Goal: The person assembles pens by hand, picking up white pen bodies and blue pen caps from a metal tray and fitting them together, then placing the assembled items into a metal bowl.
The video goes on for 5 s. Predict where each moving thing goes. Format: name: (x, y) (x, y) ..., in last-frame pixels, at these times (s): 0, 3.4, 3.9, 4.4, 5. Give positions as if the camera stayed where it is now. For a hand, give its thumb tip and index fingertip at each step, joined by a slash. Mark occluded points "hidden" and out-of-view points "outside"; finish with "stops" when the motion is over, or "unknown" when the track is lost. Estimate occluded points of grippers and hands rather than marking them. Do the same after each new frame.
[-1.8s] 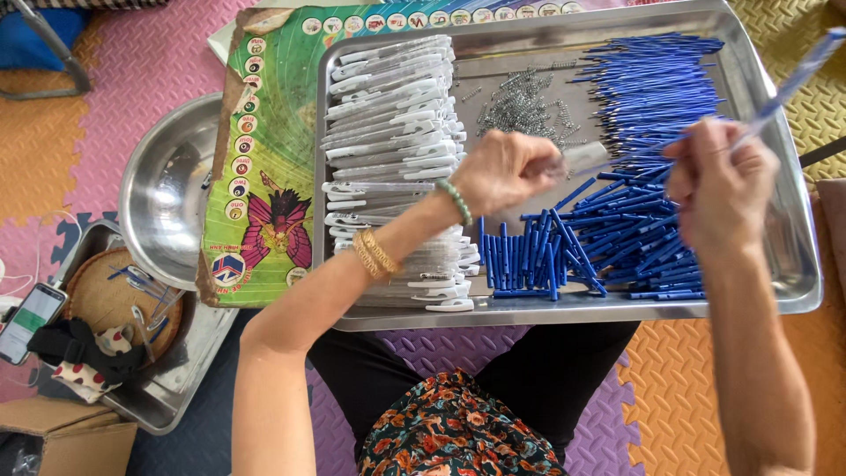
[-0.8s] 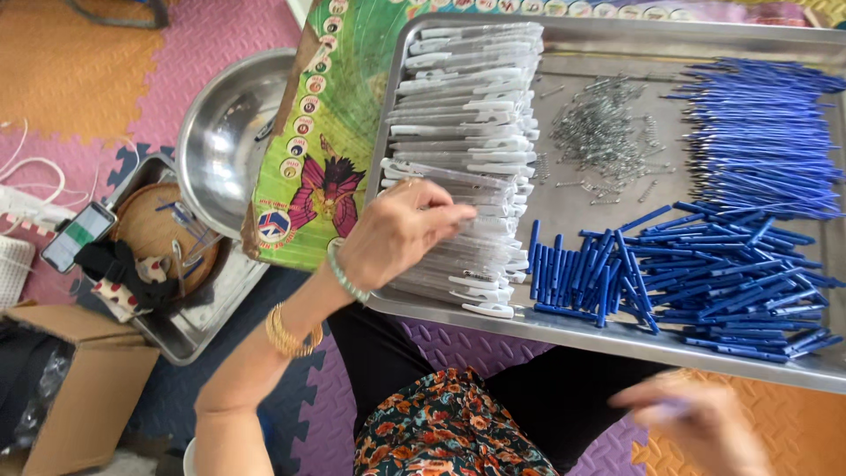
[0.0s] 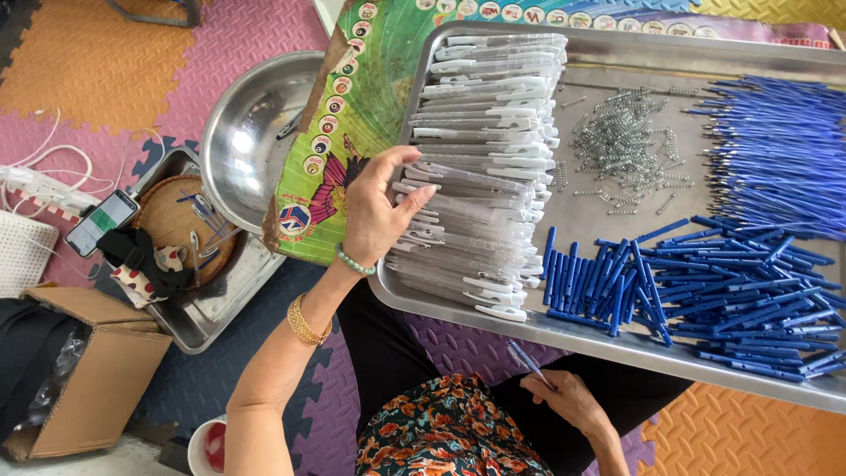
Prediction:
clear pen with blue end: (531, 365) hidden hidden hidden (513, 353)
bunch of assembled pens: (291, 126) (321, 128) (263, 116) (323, 92) (366, 143)
left hand: (433, 186)/(417, 158) (351, 158)/(351, 151) (286, 150)/(292, 134) (339, 131)/(347, 121) (387, 168)/(405, 120)

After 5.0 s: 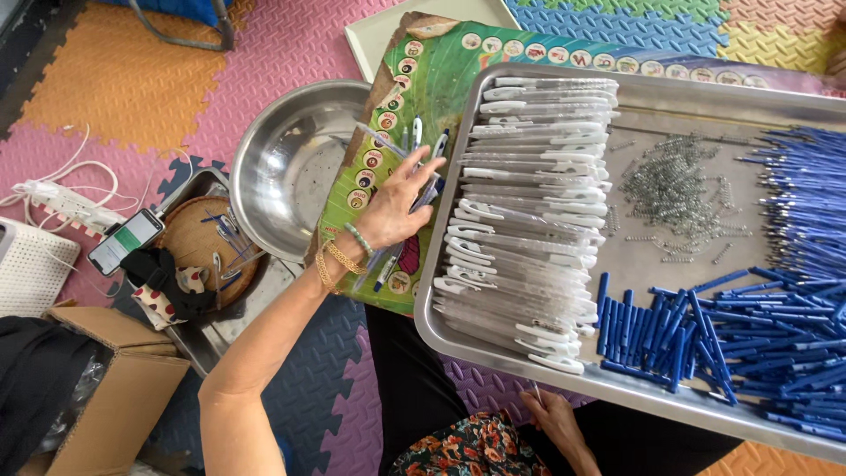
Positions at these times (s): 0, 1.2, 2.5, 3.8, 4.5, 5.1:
clear pen with blue end: (537, 393) (531, 391) (773, 455) (767, 376) (777, 406) (761, 400)
bunch of assembled pens: (407, 185) (423, 221) stops
white and clear pen: hidden hidden (554, 306) (591, 338) (591, 346) (587, 349)
left hand: (424, 207)/(444, 162) (406, 152)/(415, 152) (545, 328)/(570, 306) (588, 354)/(609, 309) (588, 354)/(621, 331) (588, 358)/(613, 316)
right hand: (522, 395)/(525, 411) (519, 397)/(523, 411) (702, 419)/(646, 439) (640, 333)/(651, 334) (658, 349)/(671, 352) (623, 341)/(644, 341)

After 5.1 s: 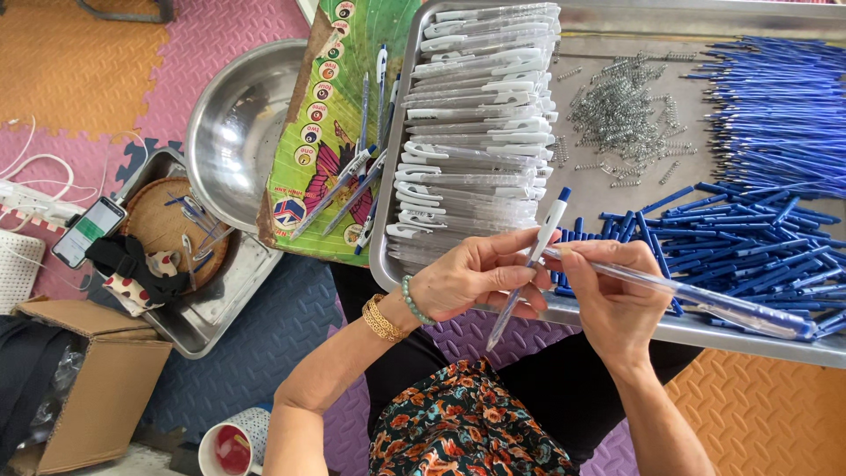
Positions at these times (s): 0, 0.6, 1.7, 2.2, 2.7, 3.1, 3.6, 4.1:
clear pen with blue end: (685, 291) (721, 302) (681, 184) (696, 184) outside outside outside hidden
white and clear pen: (529, 267) (534, 274) (521, 350) (526, 350) (533, 228) (610, 99) (591, 93) (483, 42)
blue ink refill: hidden hidden (597, 259) (611, 260) (815, 161) (845, 135) hidden hidden
left hand: (528, 275)/(553, 233) (532, 284)/(560, 243) (526, 362)/(576, 282) (537, 356)/(587, 284) (580, 224)/(615, 190) (594, 83)/(583, 92) (598, 99)/(581, 82) (467, 61)/(478, 40)
right hand: (561, 255)/(581, 252) (603, 250)/(594, 263) (657, 216)/(645, 235) (641, 231)/(624, 242) outside/(832, 156) outside outside outside

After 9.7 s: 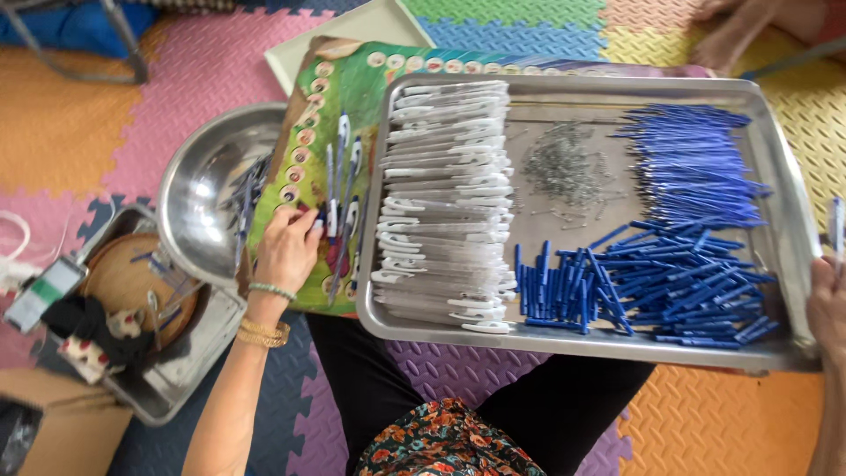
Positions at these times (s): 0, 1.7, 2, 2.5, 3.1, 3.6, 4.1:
clear pen with blue end: (837, 238) hidden (697, 301) (642, 282) (639, 291) (725, 285) (747, 177)
white and clear pen: (319, 225) (330, 250) (456, 259) (498, 270) (505, 274) (518, 286) (521, 286)
left hand: (318, 229)/(314, 210) (343, 254)/(338, 231) (458, 271)/(463, 217) (499, 284)/(507, 247) (509, 290)/(514, 248) (524, 298)/(538, 263) (539, 296)/(552, 266)

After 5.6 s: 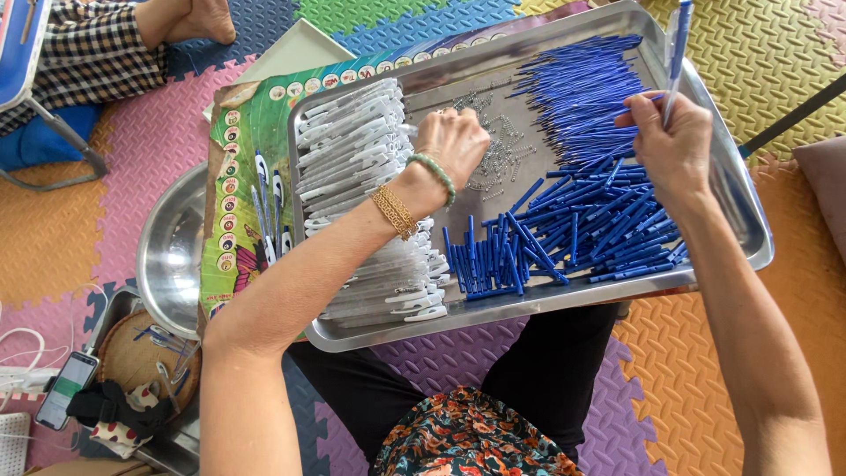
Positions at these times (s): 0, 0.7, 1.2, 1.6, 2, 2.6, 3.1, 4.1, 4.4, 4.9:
clear pen with blue end: (675, 63) (706, 64) (694, 78) (653, 92) (631, 105) (772, 147) (823, 235) (795, 187) (793, 172) (785, 138)
white and clear pen: (456, 132) (363, 230) (385, 226) hidden hidden hidden hidden hidden hidden hidden
blue ink refill: (621, 108) (649, 106) hidden hidden hidden hidden hidden hidden hidden hidden
large metal tray of pen parts: (513, 175) (513, 175) (513, 175) (513, 175) (513, 175) (513, 175) (513, 175) (501, 167) (503, 150) (498, 121)
left hand: (461, 151)/(458, 143) (379, 246)/(384, 220) (376, 232)/(387, 206) (403, 231)/(396, 202) (555, 157)/(551, 139) (460, 138)/(453, 99) (277, 310)/(268, 285) (293, 288)/(274, 262) (297, 258)/(278, 235) (307, 208)/(281, 189)
right hand: (633, 101)/(626, 106) (671, 94)/(670, 104) (667, 103)/(671, 106) (649, 121)/(651, 114) (631, 136)/(629, 130) (767, 172)/(766, 189) (791, 247)/(795, 259) (754, 194)/(744, 211) (749, 178)/(742, 191) (739, 140)/(736, 159)

